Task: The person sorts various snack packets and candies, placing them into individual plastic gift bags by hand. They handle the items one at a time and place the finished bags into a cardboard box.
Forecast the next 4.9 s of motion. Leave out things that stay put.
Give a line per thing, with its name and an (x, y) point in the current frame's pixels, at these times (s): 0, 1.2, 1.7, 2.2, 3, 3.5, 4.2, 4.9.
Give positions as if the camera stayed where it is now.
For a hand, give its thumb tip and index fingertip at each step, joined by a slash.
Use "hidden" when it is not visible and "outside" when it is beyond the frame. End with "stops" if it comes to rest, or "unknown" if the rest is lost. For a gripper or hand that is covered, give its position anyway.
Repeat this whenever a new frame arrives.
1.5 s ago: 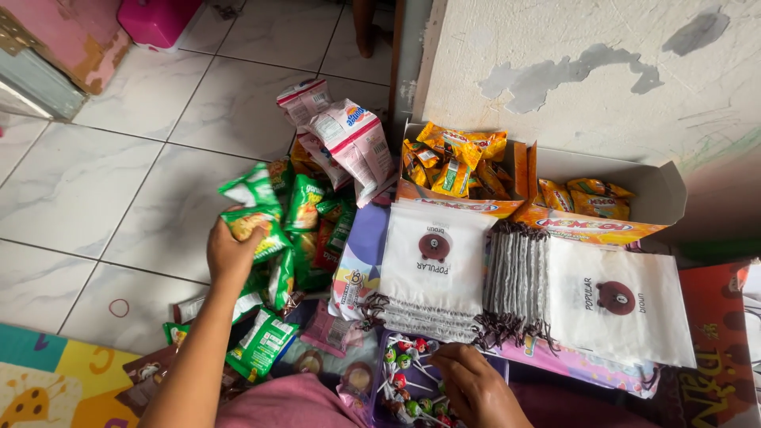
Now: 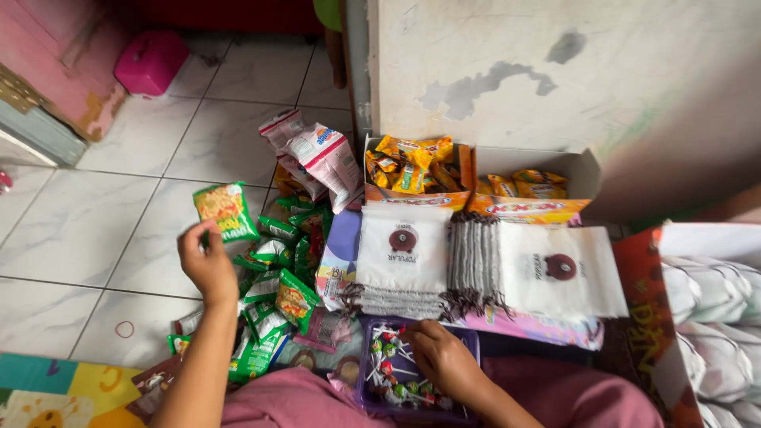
green Garuda Rosta snack packet: (226, 213) (470, 385) (482, 399) (512, 427) (470, 388) (473, 390) (474, 371) (550, 242)
left hand: (219, 230)/(218, 224) (421, 358)/(414, 353) (422, 384)/(419, 370) outside (468, 385)/(445, 354) (460, 379)/(451, 365) (462, 358)/(447, 354) (417, 328)/(421, 318)
right hand: (414, 345)/(401, 336) (507, 345)/(495, 342) (519, 347)/(534, 375) (524, 357)/(547, 381) (505, 360)/(496, 338) (495, 361)/(486, 361) (493, 348)/(494, 336) (564, 224)/(563, 230)

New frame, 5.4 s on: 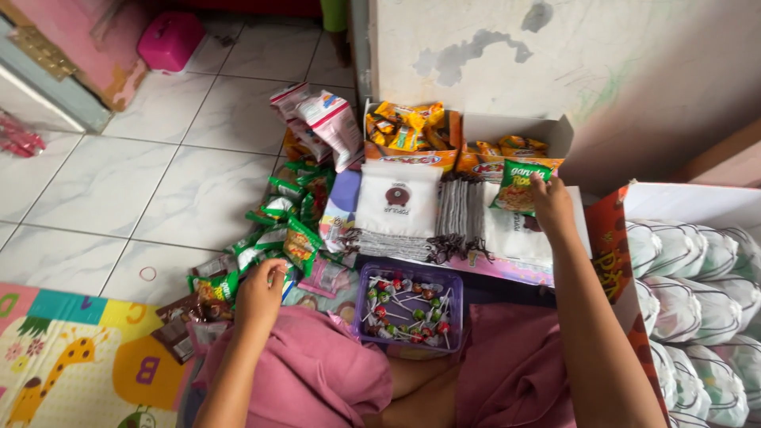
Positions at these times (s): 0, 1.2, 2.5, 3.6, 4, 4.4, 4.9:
pink Hello Panda snack packet: (326, 277) (334, 272) (446, 312) (442, 295) (441, 298) (444, 289) (451, 289)
left hand: (280, 271)/(285, 264) (324, 274)/(316, 268) (417, 309)/(414, 318) (439, 330)/(422, 339) (430, 296)/(418, 274) (439, 280)/(421, 298) (443, 284)/(427, 304)
right hand: (527, 172)/(538, 185) (529, 254)/(525, 240) (475, 285)/(477, 293) (483, 284)/(487, 296) (475, 280)/(473, 287) (456, 283)/(464, 285) (467, 286)/(477, 289)

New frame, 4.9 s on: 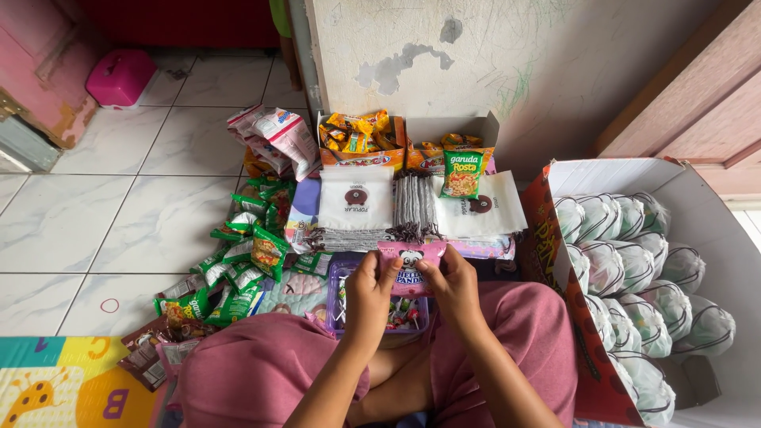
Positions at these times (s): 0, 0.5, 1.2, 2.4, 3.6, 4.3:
pink Hello Panda snack packet: (409, 267) (419, 268) (469, 196) stops
orange snack packet: hidden hidden hidden (433, 119) (416, 270) (429, 283)
left hand: (398, 258)/(387, 280) (410, 258)/(393, 276) (336, 290)/(337, 287) (361, 304)/(357, 310) (400, 263)/(413, 250) (397, 263)/(400, 286)
right hand: (423, 264)/(434, 267) (430, 265)/(434, 263) (479, 194)/(485, 197) (447, 116)/(445, 119) (441, 261)/(441, 277) (453, 280)/(450, 289)

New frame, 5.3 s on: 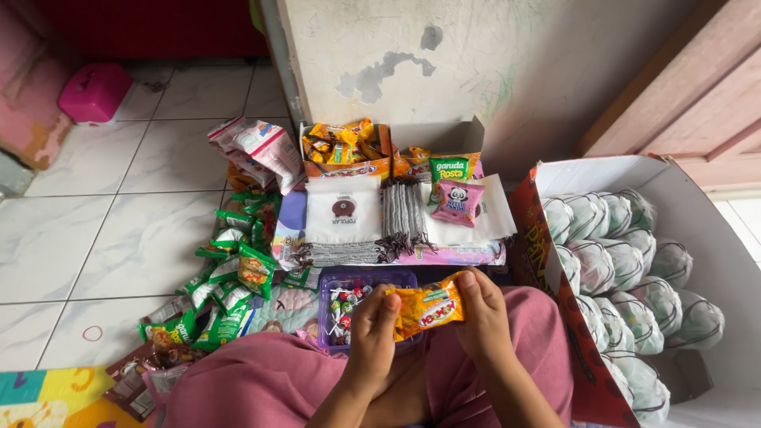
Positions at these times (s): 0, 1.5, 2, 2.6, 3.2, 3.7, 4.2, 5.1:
orange snack packet: (426, 306) (441, 311) (511, 228) (482, 206) stops
red lollipop: hidden hidden hidden hidden hidden (363, 287) (393, 268) (459, 226)
left hand: (395, 299)/(391, 323) (427, 332)/(429, 347) (371, 303)/(378, 311) (356, 306)/(362, 314) (349, 326)/(349, 327) (336, 318)/(338, 310) (339, 319)/(343, 313) (332, 250)/(336, 244)
right hand: (465, 276)/(462, 299) (462, 270)/(458, 289) (527, 235)/(521, 245) (491, 243)/(482, 252) (374, 300)/(368, 292) (379, 299)/(371, 292) (465, 236)/(459, 231) (457, 169)/(471, 157)

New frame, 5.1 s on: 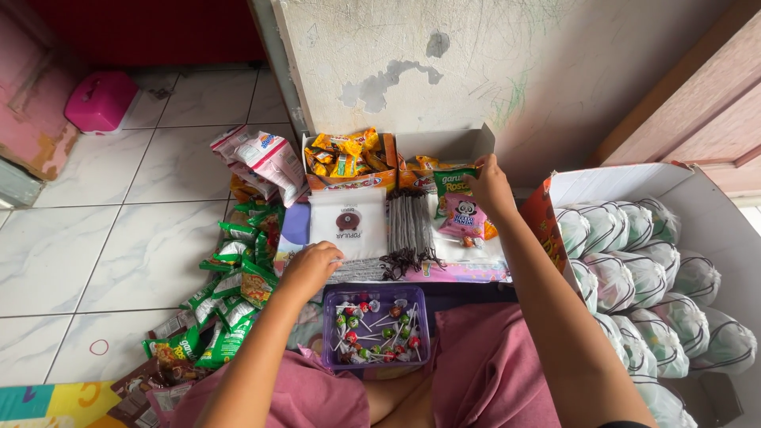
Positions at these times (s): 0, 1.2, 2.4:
green Garuda Rosta snack packet: (455, 188) (410, 266) (405, 307)
white drawstring gift bag with bear print: (347, 224) (350, 251) (411, 306)
left hand: (336, 265)/(340, 259) (366, 273)/(365, 276) (362, 286)/(367, 281)
right hand: (464, 178)/(479, 165) (437, 266)/(435, 256) unknown

